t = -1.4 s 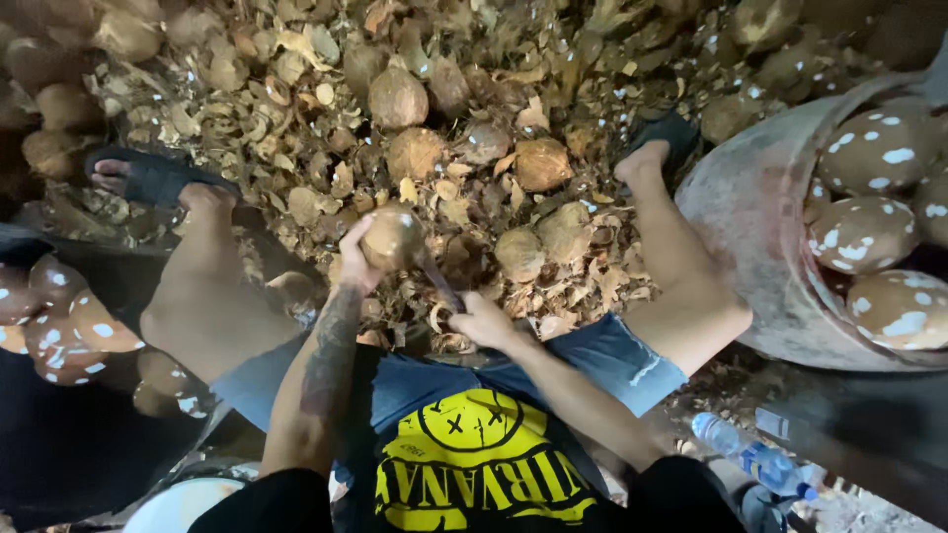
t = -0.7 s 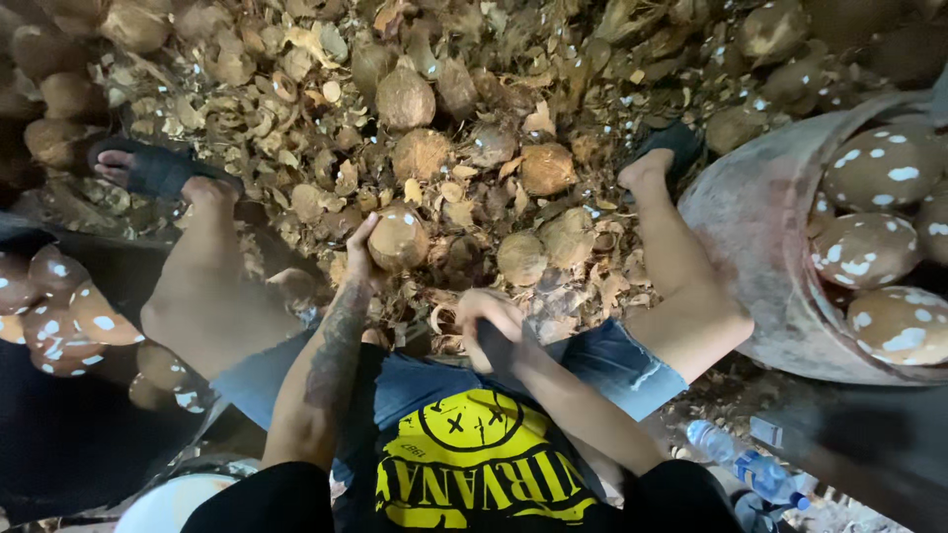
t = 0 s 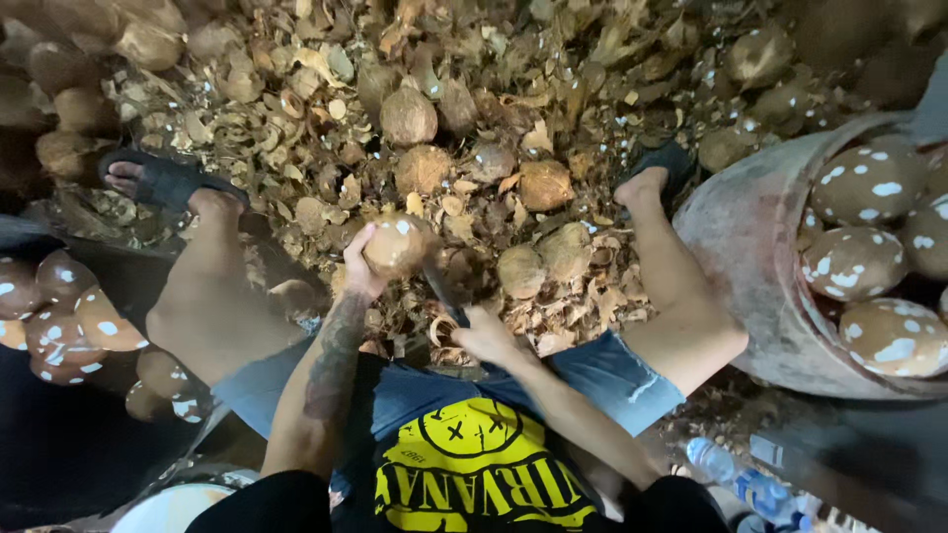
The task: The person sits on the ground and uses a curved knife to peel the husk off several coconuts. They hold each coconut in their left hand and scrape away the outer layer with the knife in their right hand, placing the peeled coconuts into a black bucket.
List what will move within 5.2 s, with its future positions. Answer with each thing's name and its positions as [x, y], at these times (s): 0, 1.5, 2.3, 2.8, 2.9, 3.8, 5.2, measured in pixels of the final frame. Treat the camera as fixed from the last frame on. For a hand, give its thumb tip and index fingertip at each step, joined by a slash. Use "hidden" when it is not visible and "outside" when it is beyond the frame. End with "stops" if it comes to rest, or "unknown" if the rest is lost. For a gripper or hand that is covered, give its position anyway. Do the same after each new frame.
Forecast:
brown coconut with white nicks: [397, 246] [379, 246] [386, 256] [391, 265] [391, 259] [387, 251] [395, 245]
curved knife: [441, 287] [460, 270] [523, 378] [520, 354] [502, 385] [426, 285] [539, 412]
left hand: [373, 227]/[387, 228] [346, 225]/[375, 222] [370, 233]/[394, 234] [375, 238]/[398, 242] [370, 232]/[393, 235] [374, 225]/[396, 228] [390, 231]/[372, 226]
right hand: [450, 345]/[455, 351] [466, 338]/[476, 356] [469, 334]/[463, 347] [465, 353]/[467, 362] [459, 352]/[457, 357] [455, 345]/[463, 338] [450, 339]/[449, 337]

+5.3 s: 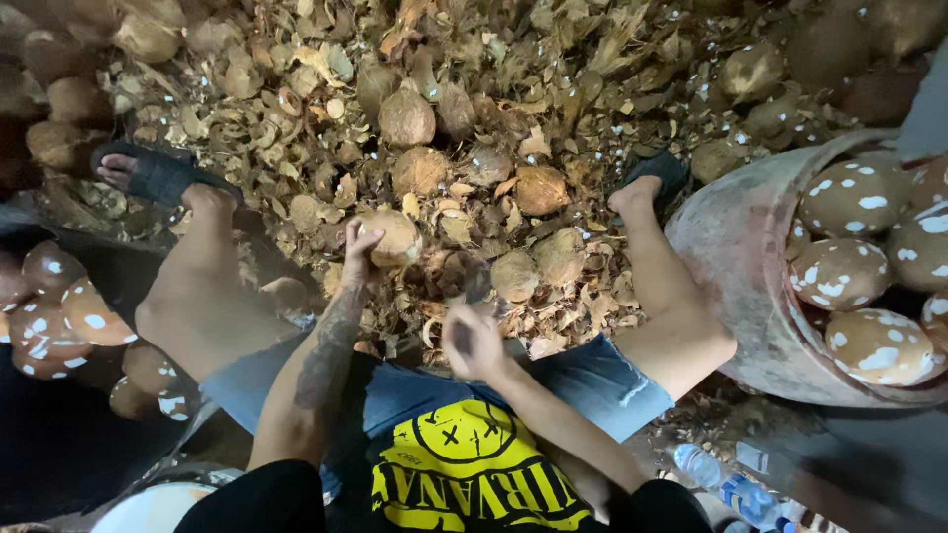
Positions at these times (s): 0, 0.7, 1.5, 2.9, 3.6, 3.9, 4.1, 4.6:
brown coconut with white nicks: [391, 240] [387, 242] [391, 255] [390, 258] [389, 252] [382, 247] [389, 250] [379, 256]
curved knife: [467, 303] [454, 296] [471, 271] [521, 385] [434, 288] [482, 270] [476, 306] [532, 365]
left hand: [385, 225]/[364, 216] [359, 222]/[386, 220] [368, 224]/[396, 229] [375, 234]/[390, 243] [371, 231]/[382, 233] [367, 225]/[376, 234] [371, 226]/[387, 231] [370, 231]/[388, 244]
right hand: [437, 339]/[436, 337] [447, 347]/[462, 350] [461, 331]/[465, 340] [470, 339]/[470, 347] [449, 348]/[455, 350] [462, 335]/[461, 327] [452, 334]/[453, 336] [468, 338]/[467, 341]

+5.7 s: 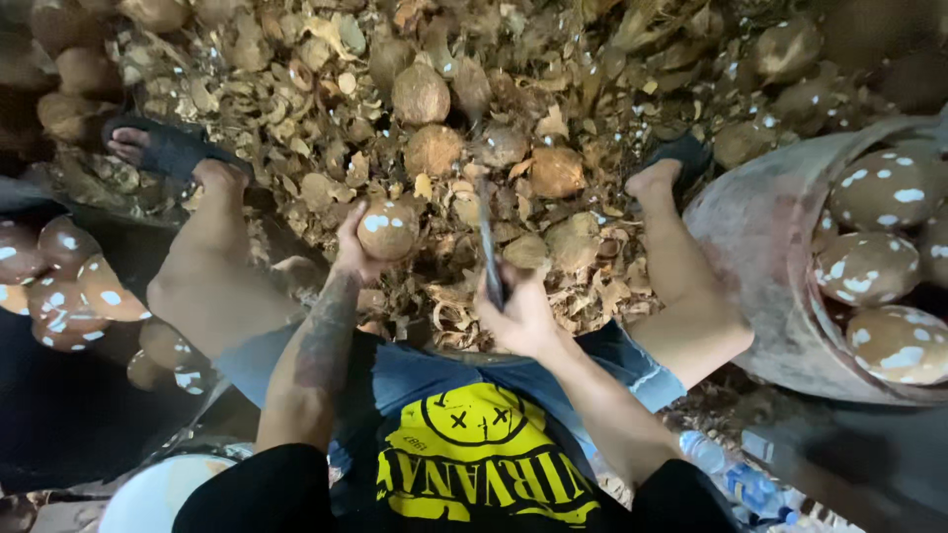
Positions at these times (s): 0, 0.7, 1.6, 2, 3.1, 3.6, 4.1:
curved knife: [487, 246] [563, 328] [470, 284] [554, 370] [465, 281] [465, 275] [482, 270]
right hand: [479, 309]/[483, 304] [470, 329]/[474, 330] [456, 328]/[464, 335] [469, 335]/[470, 342] [469, 326]/[478, 328] [464, 317]/[469, 319] [469, 317]/[477, 314]

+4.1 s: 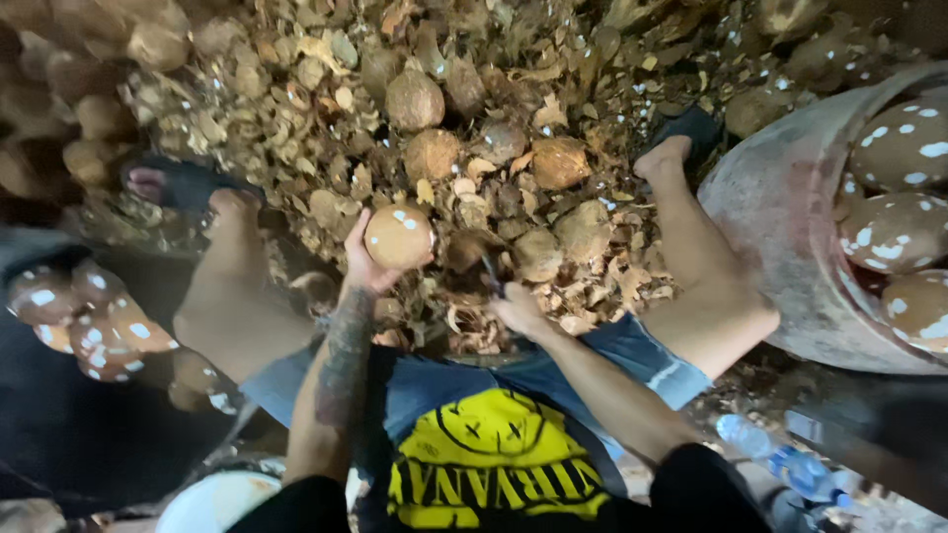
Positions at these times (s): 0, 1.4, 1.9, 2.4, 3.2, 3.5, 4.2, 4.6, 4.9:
brown coconut with white nicks: [398, 237] [400, 247] [401, 247] [401, 241] [417, 244] [411, 250] [412, 248] [400, 251] [397, 246]
curved knife: [490, 272] [470, 320] [466, 333] [447, 324] [459, 272] [480, 346] [475, 273] [439, 343] [467, 262]
left hand: [370, 210]/[402, 214] [379, 223]/[404, 222] [377, 221]/[404, 228] [378, 214]/[404, 220] [394, 220]/[418, 223] [390, 225]/[413, 231] [393, 223]/[411, 218] [395, 222]/[389, 250] [365, 224]/[408, 212]
right hand: [481, 320]/[490, 317] [465, 349]/[472, 326] [468, 345]/[468, 323] [464, 354]/[467, 309] [479, 326]/[485, 324] [454, 361]/[475, 331] [477, 324]/[481, 319] [461, 342]/[464, 321] [478, 324]/[485, 311]

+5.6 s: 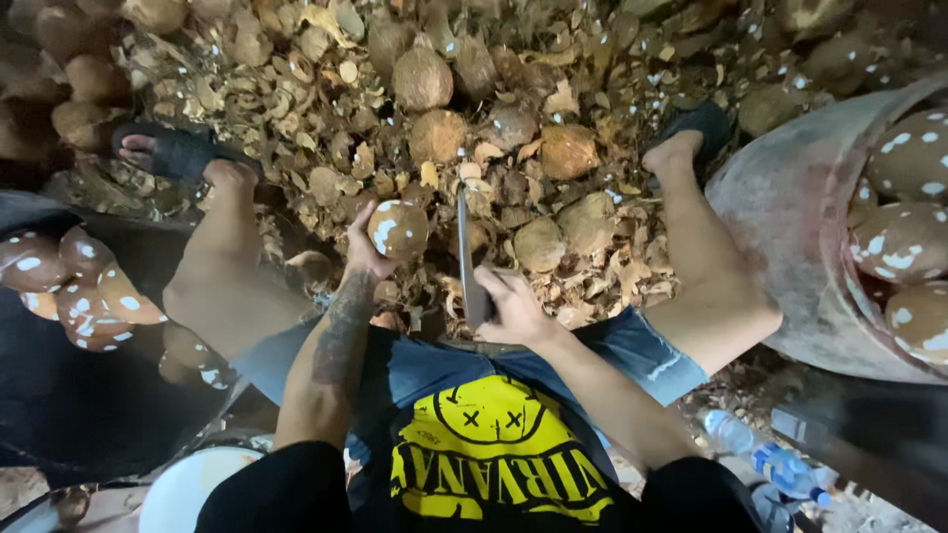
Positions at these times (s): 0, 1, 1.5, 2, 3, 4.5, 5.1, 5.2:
brown coconut with white nicks: [398, 230] [401, 237] [407, 236] [406, 235] [409, 246] [397, 231] [403, 240] [402, 236]
curved knife: [468, 266] [461, 251] [481, 245] [476, 270] [438, 297] [493, 237] [473, 261] [472, 298]
left hand: [376, 204]/[402, 211] [376, 206]/[418, 200] [378, 204]/[416, 198] [387, 207]/[407, 211] [399, 215]/[416, 228] [375, 204]/[401, 205] [389, 211]/[409, 216] [388, 211]/[410, 217]
right hand: [466, 329]/[465, 294] [465, 322]/[477, 318] [483, 306]/[485, 299] [479, 320]/[482, 321] [484, 334]/[469, 302] [483, 305]/[492, 290] [470, 332]/[468, 280] [476, 336]/[473, 310]

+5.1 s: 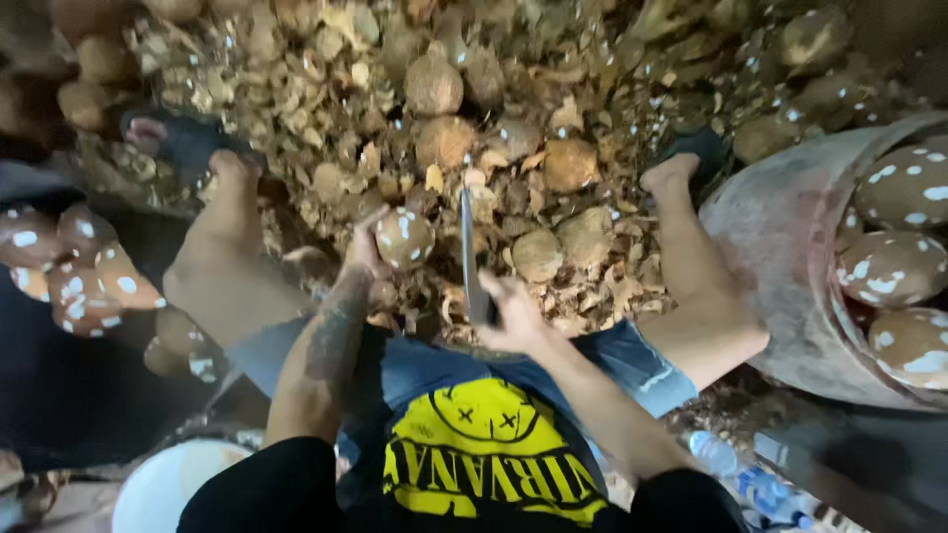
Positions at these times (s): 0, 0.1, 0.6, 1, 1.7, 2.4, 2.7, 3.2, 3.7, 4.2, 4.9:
brown coconut with white nicks: [403, 238] [402, 235] [403, 236] [409, 231] [415, 235] [423, 241] [412, 235] [411, 234] [404, 226] [403, 230] [404, 237]
curved knife: [471, 264] [467, 300] [463, 288] [465, 244] [469, 273] [483, 307] [485, 245] [481, 259] [476, 270] [484, 267] [494, 175]
left hand: [391, 209]/[410, 216] [390, 209]/[411, 217] [390, 208]/[404, 216] [388, 192]/[421, 199] [402, 202]/[424, 212] [408, 210]/[431, 216] [379, 205]/[415, 206] [398, 207]/[417, 204] [382, 200]/[406, 204] [385, 201]/[409, 207] [389, 206]/[412, 215]
right hand: [463, 333]/[465, 283] [470, 337]/[469, 311] [460, 329]/[455, 292] [476, 305]/[480, 293] [463, 336]/[463, 303] [465, 325]/[473, 319] [481, 308]/[489, 299] [481, 309]/[482, 307] [471, 311]/[478, 315] [479, 299]/[478, 305] [494, 221]/[511, 188]

